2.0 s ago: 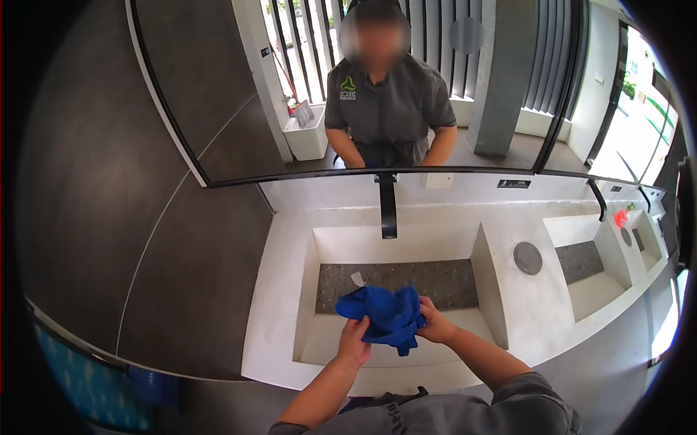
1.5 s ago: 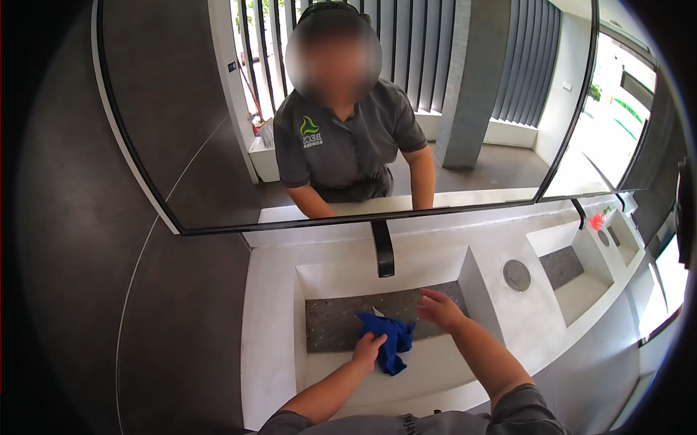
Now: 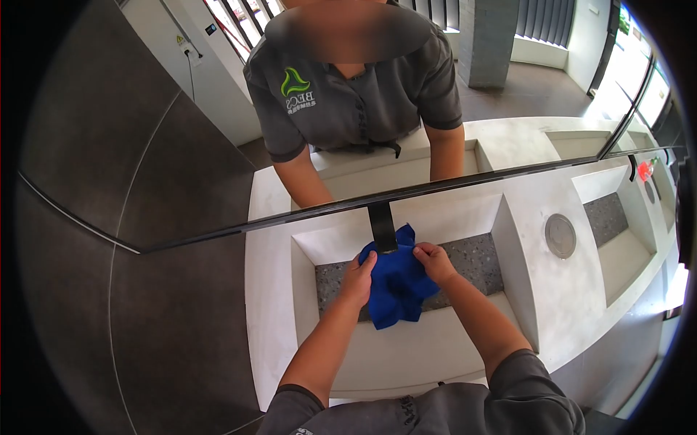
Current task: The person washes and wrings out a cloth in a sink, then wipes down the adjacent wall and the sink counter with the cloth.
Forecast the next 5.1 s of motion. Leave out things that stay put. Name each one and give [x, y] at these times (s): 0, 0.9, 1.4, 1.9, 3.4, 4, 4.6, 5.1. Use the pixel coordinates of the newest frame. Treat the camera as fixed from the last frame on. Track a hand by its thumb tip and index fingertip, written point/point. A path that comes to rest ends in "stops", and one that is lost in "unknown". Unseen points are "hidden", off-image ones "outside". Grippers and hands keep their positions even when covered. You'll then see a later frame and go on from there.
blue cloth: [395, 283] [403, 286] [412, 293] [406, 290] [400, 281] [394, 287] stops
left hand: [373, 252]/[377, 246] [375, 257]/[387, 254] [368, 259]/[380, 268] [396, 253]/[408, 259] [361, 270]/[360, 255] [370, 253]/[377, 248] [384, 253]/[384, 241] [378, 248]/[386, 244]
right hand: [411, 253]/[410, 249] [420, 260]/[421, 256] [363, 300]/[366, 296] [391, 241]/[395, 234] [438, 258]/[431, 250] [392, 254]/[391, 235] [399, 241]/[398, 233] [387, 247]/[386, 237]

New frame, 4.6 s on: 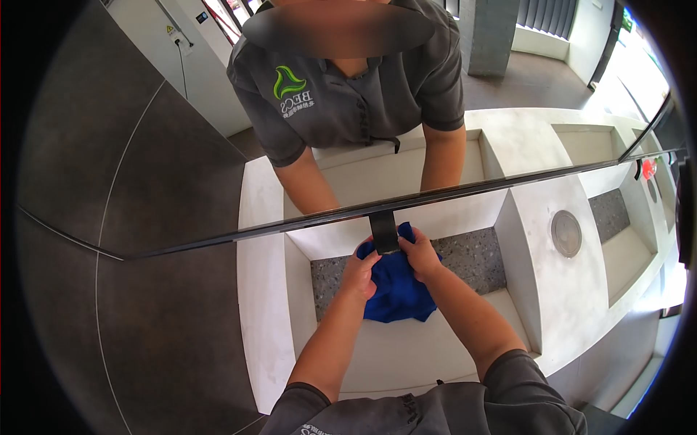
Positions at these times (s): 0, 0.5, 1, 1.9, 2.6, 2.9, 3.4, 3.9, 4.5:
blue cloth: [395, 285] [396, 288] [398, 293] [420, 291] [400, 291] [409, 286] [397, 276] [415, 269] [415, 266]
left hand: [383, 252]/[382, 239] [376, 246]/[384, 242] [371, 243]/[384, 240] [381, 261]/[403, 253] [346, 239]/[377, 232] [368, 267]/[385, 266] [356, 264]/[381, 265] [362, 263]/[370, 273] [366, 257]/[383, 253]
right hand: [398, 238]/[397, 229] [386, 245]/[385, 234] [391, 249]/[394, 240] [393, 243]/[392, 237] [375, 260]/[377, 244] [403, 236]/[408, 230] [355, 307]/[357, 299] [366, 276]/[374, 274] [368, 262]/[373, 256]

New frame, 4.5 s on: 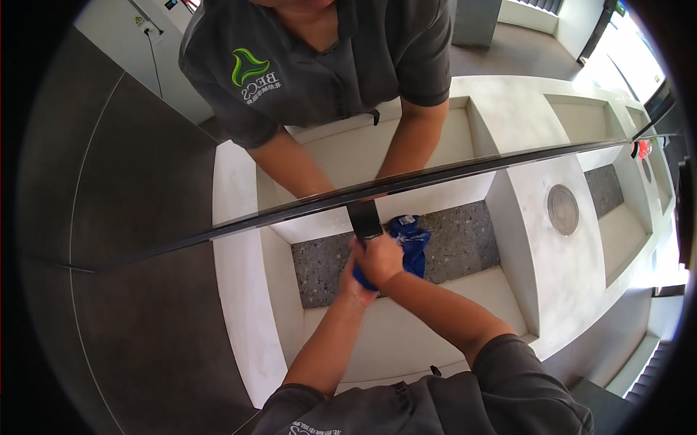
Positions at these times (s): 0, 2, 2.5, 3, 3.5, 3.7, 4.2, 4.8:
blue cloth: [406, 252] [383, 258] [377, 267] [374, 262] [374, 253] [362, 250] [383, 259] [368, 274]
left hand: [352, 245]/[370, 239] [366, 249]/[384, 246] [365, 248]/[381, 242] [363, 242]/[378, 237] [354, 240]/[364, 238] [323, 231]/[332, 223] [365, 236]/[384, 242] [336, 255]/[354, 253]
right hand: [355, 252]/[359, 245] [370, 250]/[378, 248] [366, 236]/[374, 231] [368, 233]/[373, 229] [386, 228]/[393, 227] [394, 260]/[394, 256] [385, 284]/[385, 253] [374, 299]/[362, 287]

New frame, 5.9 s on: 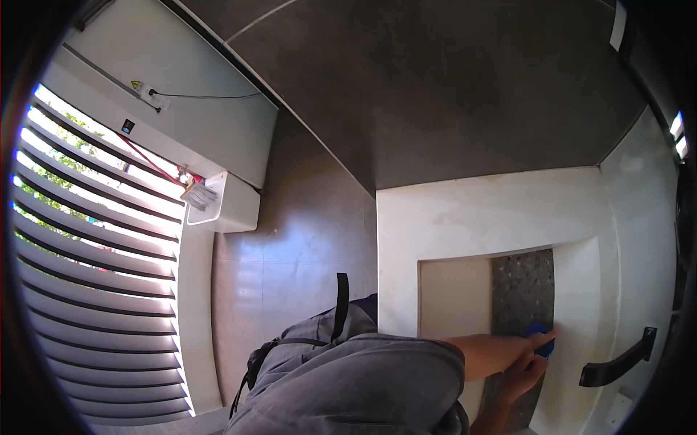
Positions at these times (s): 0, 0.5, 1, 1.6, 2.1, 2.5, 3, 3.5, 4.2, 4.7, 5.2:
blue cloth: [539, 340] [526, 362] [525, 371] [543, 367] [545, 360] [529, 378] [498, 377] [492, 381] stops
left hand: [552, 334]/[541, 351] [554, 364]/[542, 364] [544, 364]/[530, 369] [558, 334]/[548, 363] [557, 351]/[553, 367] [546, 375]/[533, 379] [400, 339]/[432, 334] [280, 318]/[294, 321] [283, 341]/[288, 338] [293, 344]/[306, 341] [300, 344]/[316, 344]
right hand: [540, 354]/[542, 355] [545, 375]/[541, 369] [537, 380]/[544, 372] [523, 374]/[537, 370] [560, 360]/[560, 367] [554, 383]/[547, 387] [491, 404]/[490, 406] [496, 406]/[494, 409] [492, 411]/[490, 414] stops

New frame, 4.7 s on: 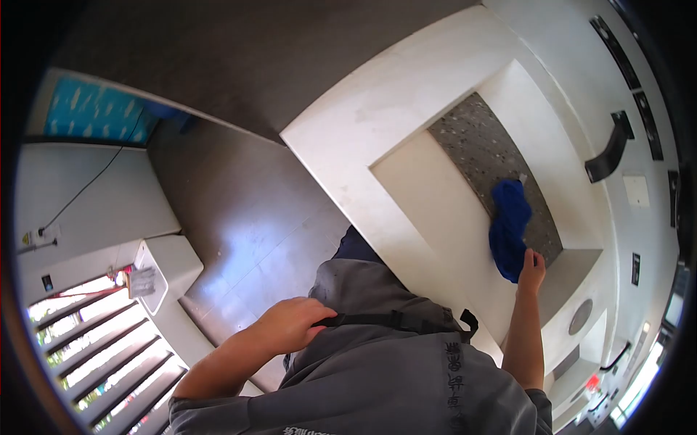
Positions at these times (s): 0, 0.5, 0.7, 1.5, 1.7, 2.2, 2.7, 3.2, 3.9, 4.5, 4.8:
blue cloth: [509, 228] [512, 226] [513, 227] [511, 226] [511, 227] [512, 226] [509, 230] [510, 230] [539, 240] [544, 204] [559, 220]
left hand: [324, 329]/[332, 315] [330, 322]/[344, 309] [324, 331]/[339, 316] [401, 341]/[416, 339] [398, 345]/[409, 344] [407, 313]/[412, 301] [300, 240]/[305, 231] [304, 304]/[308, 298] [497, 207]/[500, 205] [531, 169]/[532, 186] [566, 174]/[572, 188]
right hand: [529, 249]/[528, 252] [529, 251]/[527, 255] [530, 253]/[528, 257] [529, 253]/[527, 257] [528, 254]/[526, 258] [528, 254]/[527, 258] [533, 254]/[529, 258] [534, 252]/[531, 256] [556, 237]/[552, 241] [580, 181]/[578, 182] [560, 165]/[564, 167]

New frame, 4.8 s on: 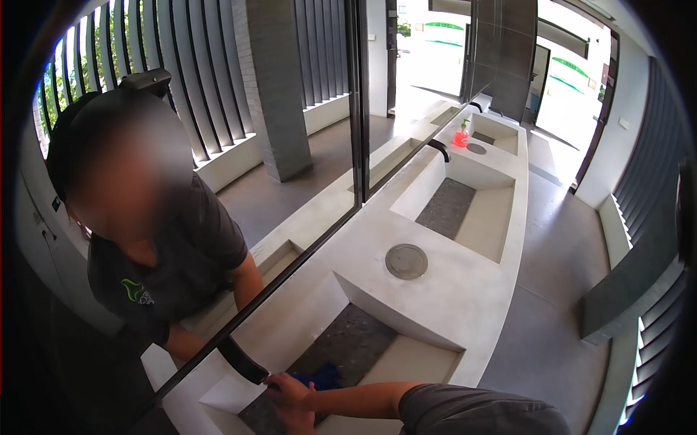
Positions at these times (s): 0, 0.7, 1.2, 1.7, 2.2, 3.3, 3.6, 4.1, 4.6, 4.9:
blue cloth: [314, 382] [283, 382] [265, 387] [271, 390] [296, 389] [282, 399] [284, 403] [294, 400] [305, 391] [291, 393]
left hand: [272, 392]/[281, 383] [275, 401]/[281, 396] [261, 386]/[269, 376] [267, 384]/[279, 375] [269, 383]/[279, 378] [257, 386]/[275, 372] [265, 387]/[276, 376] [256, 400]/[268, 387] [281, 395]/[275, 387] [259, 393]/[280, 381]
right hand: [268, 395]/[268, 386] [274, 407]/[281, 402] [269, 403]/[264, 387] [262, 377]/[268, 372] [297, 377]/[287, 384] [277, 389]/[281, 387] [270, 398]/[277, 396] [305, 390]/[296, 395] [305, 380]/[303, 366] [294, 423]/[296, 411]

